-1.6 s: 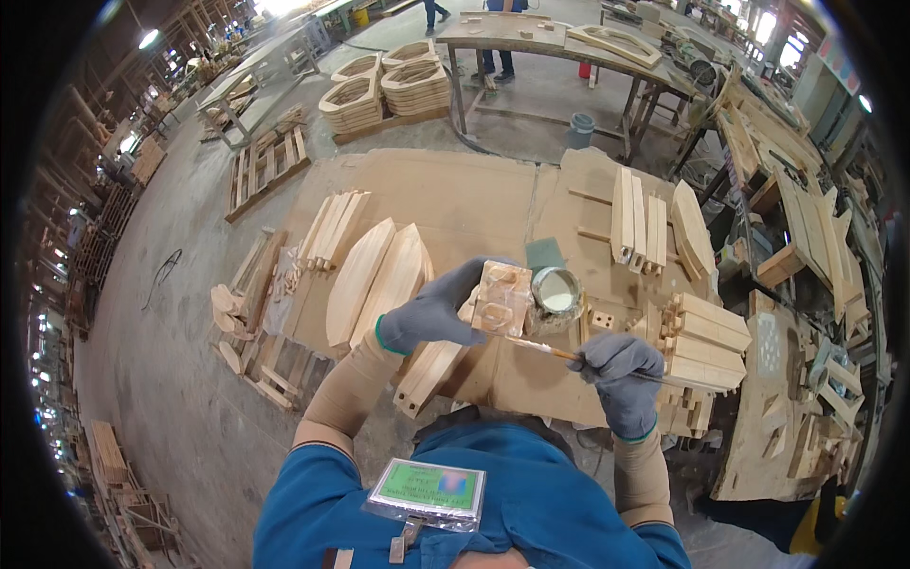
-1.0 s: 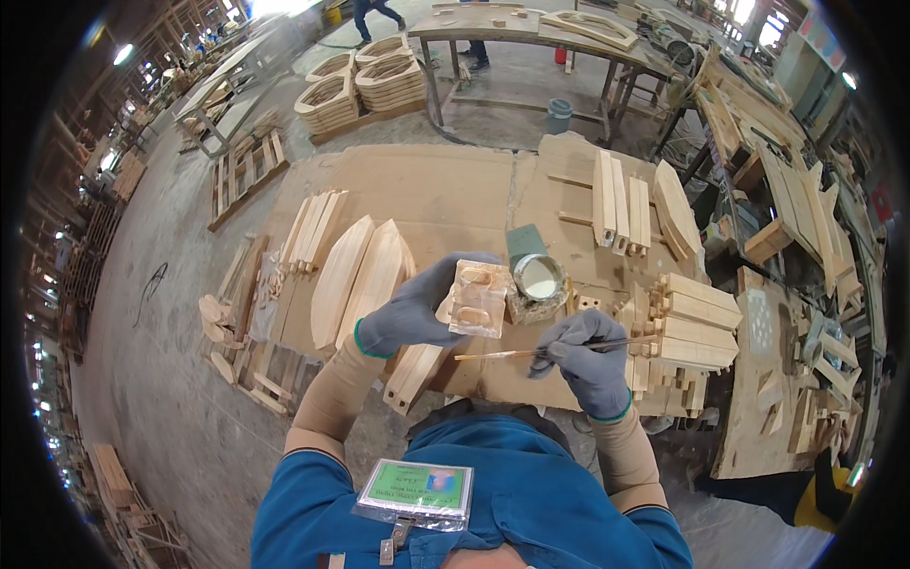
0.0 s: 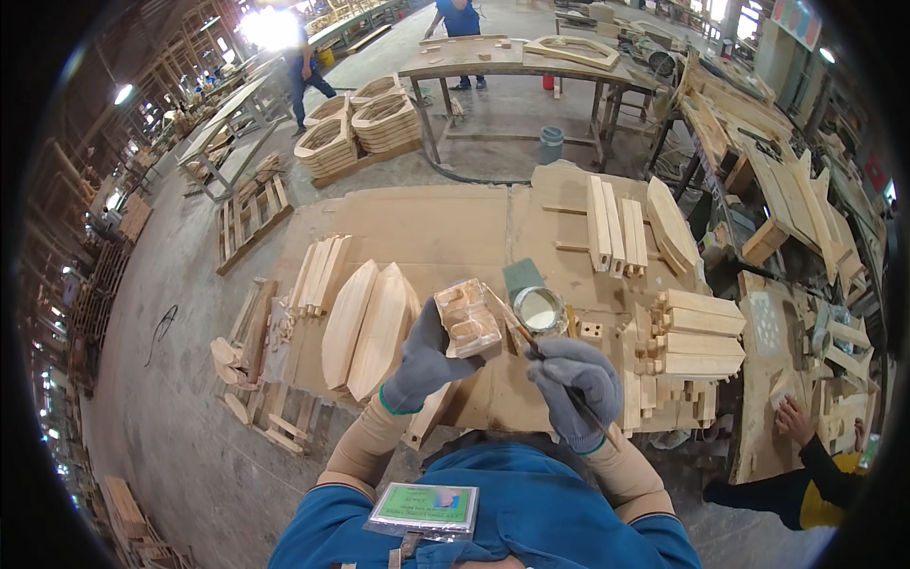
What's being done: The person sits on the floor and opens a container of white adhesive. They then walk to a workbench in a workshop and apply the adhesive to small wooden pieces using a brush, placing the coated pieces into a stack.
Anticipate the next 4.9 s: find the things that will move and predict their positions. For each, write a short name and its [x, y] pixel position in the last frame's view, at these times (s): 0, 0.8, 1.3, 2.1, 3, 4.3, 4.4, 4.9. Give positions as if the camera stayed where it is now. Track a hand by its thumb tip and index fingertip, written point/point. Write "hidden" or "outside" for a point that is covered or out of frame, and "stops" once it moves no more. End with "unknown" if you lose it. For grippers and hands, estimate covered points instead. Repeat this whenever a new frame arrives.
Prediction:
thin glue brush: [549, 364] [601, 336] [581, 342] [652, 366] [729, 332] [720, 317] stops
pair of wooden rails with tenons: [468, 320] [480, 328] [487, 330] [563, 198] [589, 221] [573, 221] stops
pair of mortised wooden rails: [606, 223] [606, 223] [606, 223] [606, 223] [606, 223] [610, 232] [617, 235] [624, 229]
left hand: [480, 364]/[465, 291] [475, 362]/[495, 299] [486, 368]/[503, 296] [566, 215]/[581, 189] [609, 209]/[618, 190] [623, 228]/[601, 203] [633, 228]/[610, 203] [636, 310]/[631, 286]
right hand: [530, 375]/[550, 370] [589, 339]/[605, 350] [573, 350]/[590, 350] [641, 378]/[647, 366] [709, 344]/[717, 327] [695, 326]/[705, 313] stops

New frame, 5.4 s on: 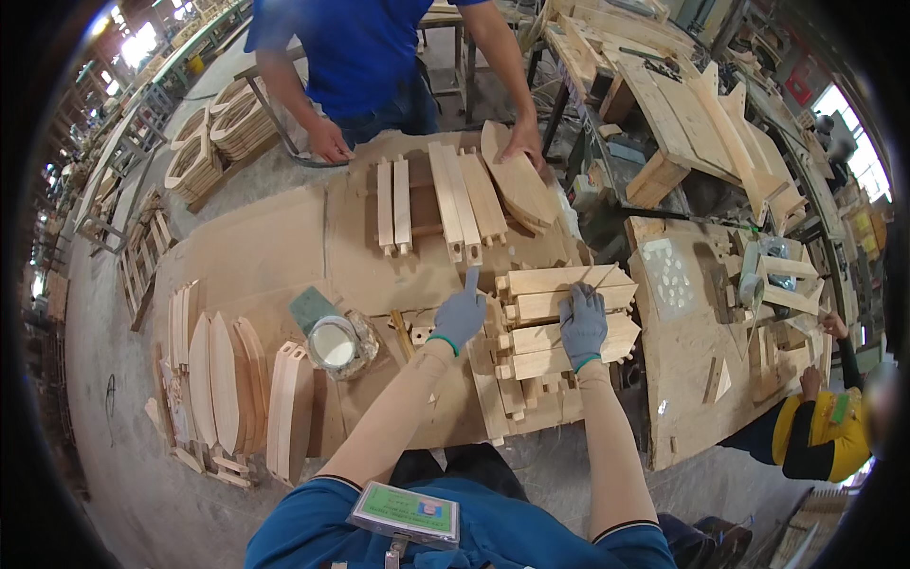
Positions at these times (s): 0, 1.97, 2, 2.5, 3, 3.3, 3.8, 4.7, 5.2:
left hand: [482, 296]/[472, 268] [350, 396]/[331, 378] stops

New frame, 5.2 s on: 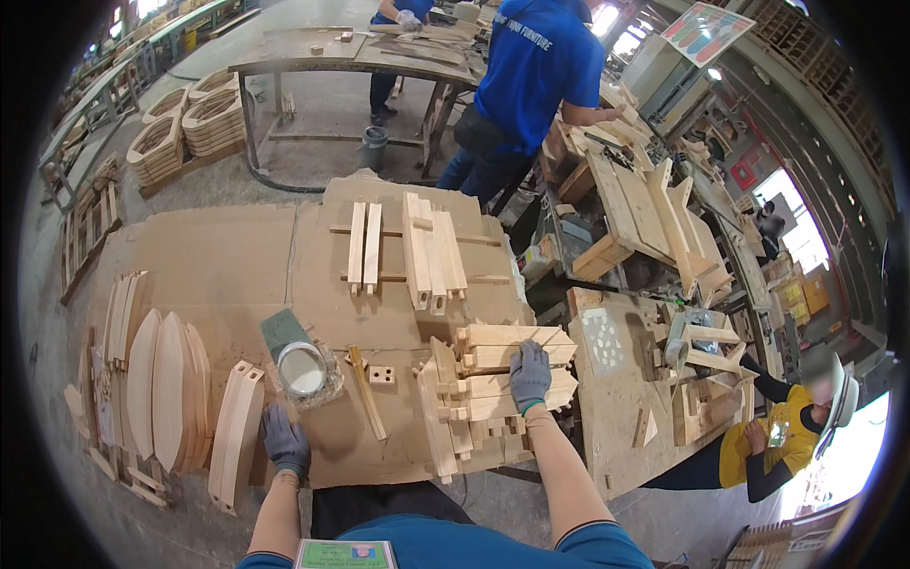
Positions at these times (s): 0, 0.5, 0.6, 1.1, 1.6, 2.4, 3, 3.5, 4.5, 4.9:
left hand: [296, 425]/[278, 404] [293, 421]/[277, 401] [292, 420]/[275, 399] [291, 421]/[275, 402] [295, 424]/[277, 403] [295, 424]/[282, 404] [254, 436]/[217, 415] [256, 432]/[218, 412] [254, 432]/[218, 415] [252, 425]/[215, 411]

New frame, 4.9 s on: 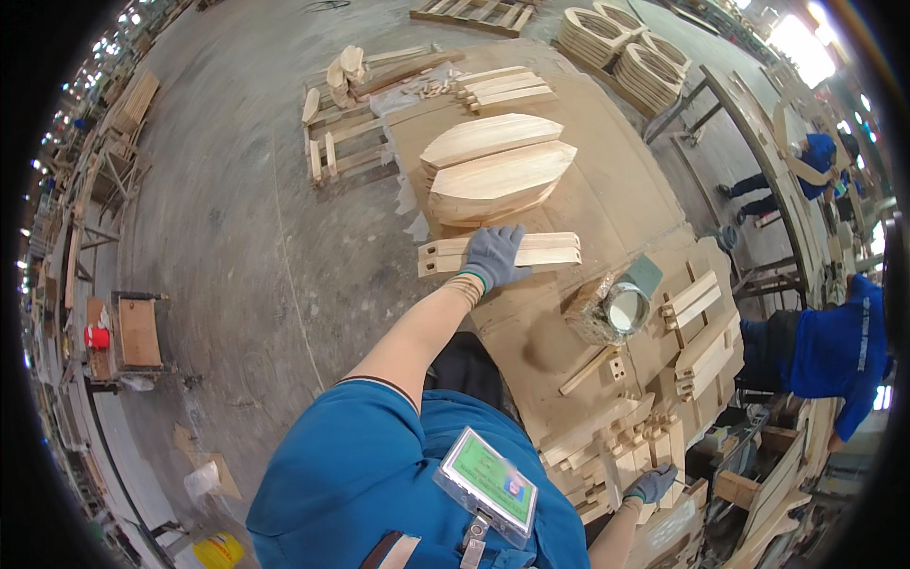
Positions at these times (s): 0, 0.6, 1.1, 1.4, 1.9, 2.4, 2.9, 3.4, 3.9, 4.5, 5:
pair of curved mortised wooden boards: [500, 253] [500, 253] [500, 253] [500, 253] [506, 246] [496, 254] [523, 236] [508, 232] [505, 246] [508, 248] [512, 251]
left hand: [527, 269]/[519, 226] [451, 274]/[416, 254] [454, 276]/[424, 261] [451, 276]/[422, 257] [514, 275]/[520, 218] [505, 250]/[507, 237] [554, 223]/[590, 244] [510, 222]/[544, 231] [521, 264]/[507, 229] [524, 265]/[507, 234] [528, 265]/[510, 237]

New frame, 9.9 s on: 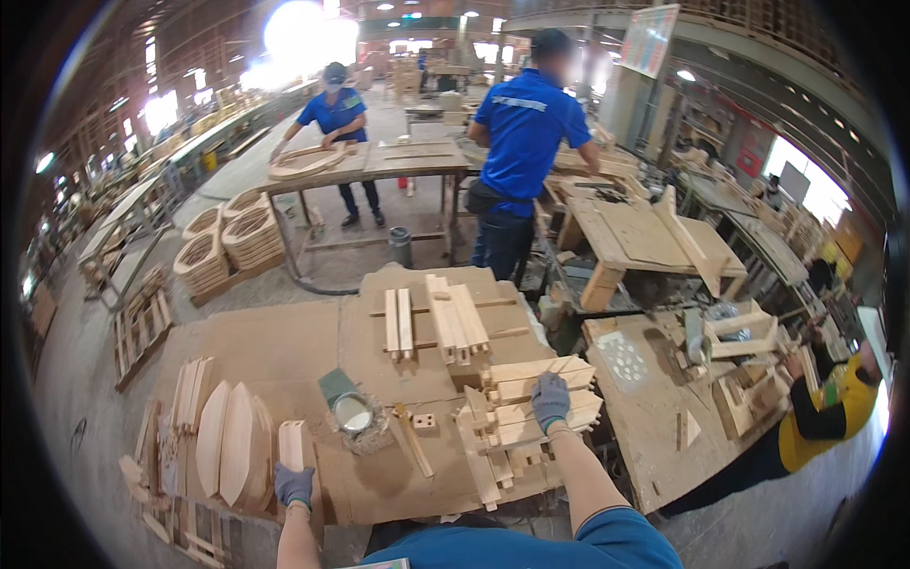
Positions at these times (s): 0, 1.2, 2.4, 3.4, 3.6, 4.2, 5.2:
thin glue brush: [560, 373] [557, 373] [563, 371] [558, 373] [505, 334] [404, 305] [524, 301]
pair of wooden rails with tenons: [398, 321] [398, 321] [398, 321] [398, 321] [398, 321] [401, 317] [509, 314]
right hand: [534, 383]/[543, 374] [534, 382]/[543, 373] [536, 381]/[546, 372] [535, 385]/[543, 373] [479, 354]/[483, 337] [392, 327]/[399, 302] [503, 319]/[516, 298]

